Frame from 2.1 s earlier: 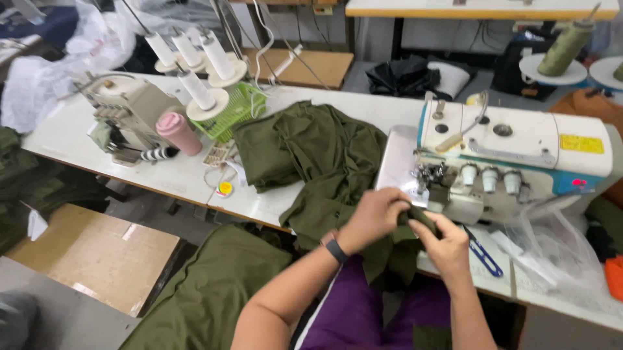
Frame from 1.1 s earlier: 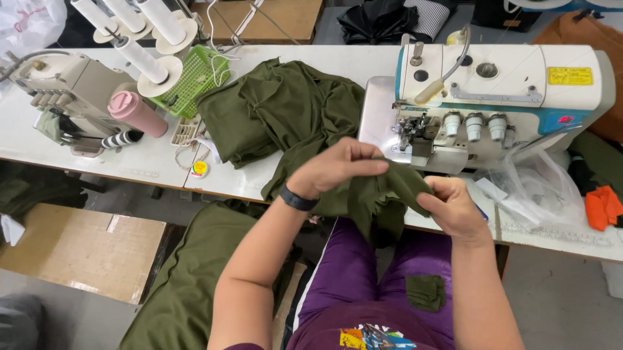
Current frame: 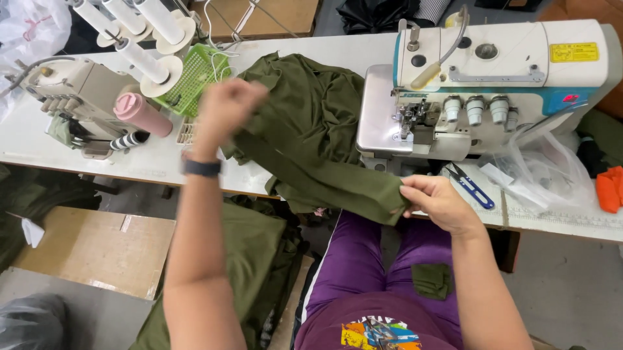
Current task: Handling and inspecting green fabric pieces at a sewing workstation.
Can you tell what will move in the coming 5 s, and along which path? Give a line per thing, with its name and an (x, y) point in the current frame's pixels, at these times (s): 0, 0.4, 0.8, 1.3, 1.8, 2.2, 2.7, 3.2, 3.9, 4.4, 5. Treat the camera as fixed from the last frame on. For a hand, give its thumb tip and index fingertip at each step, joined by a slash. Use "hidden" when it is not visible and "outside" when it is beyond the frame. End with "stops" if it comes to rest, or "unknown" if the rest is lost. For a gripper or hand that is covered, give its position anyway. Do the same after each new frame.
long green fabric strip: (321, 177) (365, 193) (365, 189) (367, 192) (342, 170) (341, 171) (346, 175) (342, 177) (350, 193) (359, 195) (371, 193)
left hand: (256, 89)/(251, 86) (390, 174)/(391, 167) (390, 159)/(394, 156) (395, 175)/(391, 172) (392, 191)/(392, 188) (398, 175)/(401, 178) (394, 186)/(396, 179) (387, 177)/(389, 183) (347, 144)/(385, 141) (373, 167)/(374, 169) (391, 165)/(388, 168)
right hand: (401, 191)/(389, 189) (405, 182)/(392, 165) (404, 170)/(400, 164) (402, 170)/(400, 170) (396, 180)/(389, 182) (420, 171)/(411, 171) (406, 200)/(403, 201) (397, 206)/(397, 208) (378, 197)/(376, 176) (394, 174)/(391, 175) (392, 191)/(394, 177)

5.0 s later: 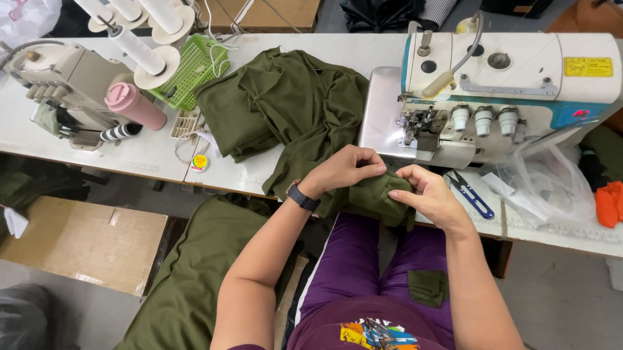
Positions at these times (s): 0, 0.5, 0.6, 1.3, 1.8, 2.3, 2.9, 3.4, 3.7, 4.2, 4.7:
long green fabric strip: (368, 196) (370, 196) (371, 197) (336, 180) (340, 180) (339, 179) (336, 177) (336, 177) (334, 177) (349, 180) (350, 179)
left hand: (389, 170)/(386, 172) (385, 173)/(386, 172) (382, 174)/(383, 172) (384, 191)/(383, 185) (375, 181)/(378, 183) (387, 176)/(387, 175) (380, 181)/(383, 179) (379, 189)/(384, 191) (377, 191)/(380, 188) (375, 208)/(379, 206) (372, 213)/(376, 209)
right hand: (389, 195)/(391, 181) (406, 181)/(406, 179) (406, 190)/(404, 193) (401, 194)/(395, 203) (396, 196)/(394, 199) (404, 191)/(402, 194) (405, 194)/(404, 192) (391, 196)/(387, 190) (394, 197)/(397, 196) (406, 198)/(404, 202) (398, 195)/(398, 193)

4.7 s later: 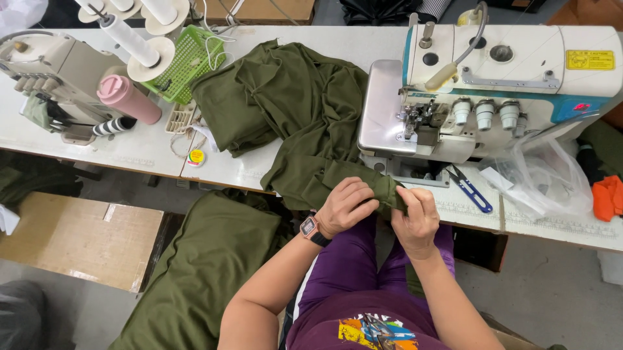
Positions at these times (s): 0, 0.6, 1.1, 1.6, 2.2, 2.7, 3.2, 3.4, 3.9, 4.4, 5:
long green fabric strip: (350, 173) (352, 178) (348, 211) (328, 223) (322, 215) (328, 212) (324, 160) (319, 154) (319, 158) (292, 170) (300, 172)
left hand: (374, 207)/(378, 203) (365, 211)/(368, 206) (349, 245)/(351, 244) (323, 175)/(322, 172) (317, 164)/(314, 163) (330, 167)/(327, 173) (304, 116)/(313, 113) (287, 110)/(300, 104) (261, 122)/(279, 127) (251, 142)/(250, 147) (266, 153)/(258, 140)
right hand: (399, 189)/(399, 187) (391, 195)/(382, 191) (357, 251)/(356, 249) (331, 174)/(331, 172) (326, 167)/(327, 164) (336, 165)/(333, 169) (326, 181)/(335, 168) (325, 191)/(336, 192) (356, 182)/(359, 184) (342, 199)/(333, 197) (336, 198)/(334, 188)

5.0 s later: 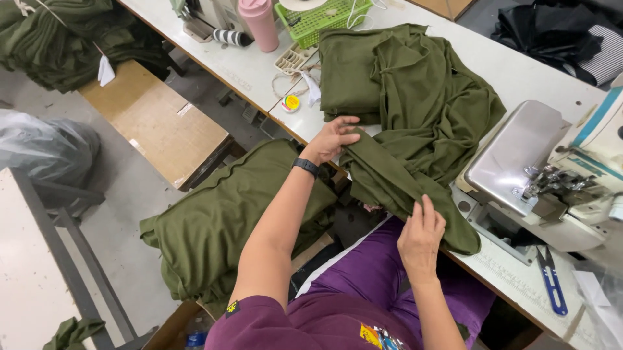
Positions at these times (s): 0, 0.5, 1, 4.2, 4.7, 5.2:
long green fabric strip: (386, 170) (387, 168) (389, 167) outside outside outside
left hand: (361, 135)/(358, 118) (372, 134)/(365, 122) (363, 135)/(354, 118) outside (309, 267)/(307, 262) (390, 283)/(360, 249)
right hand: (412, 215)/(416, 204) (397, 211)/(415, 199) (402, 211)/(412, 199) unknown

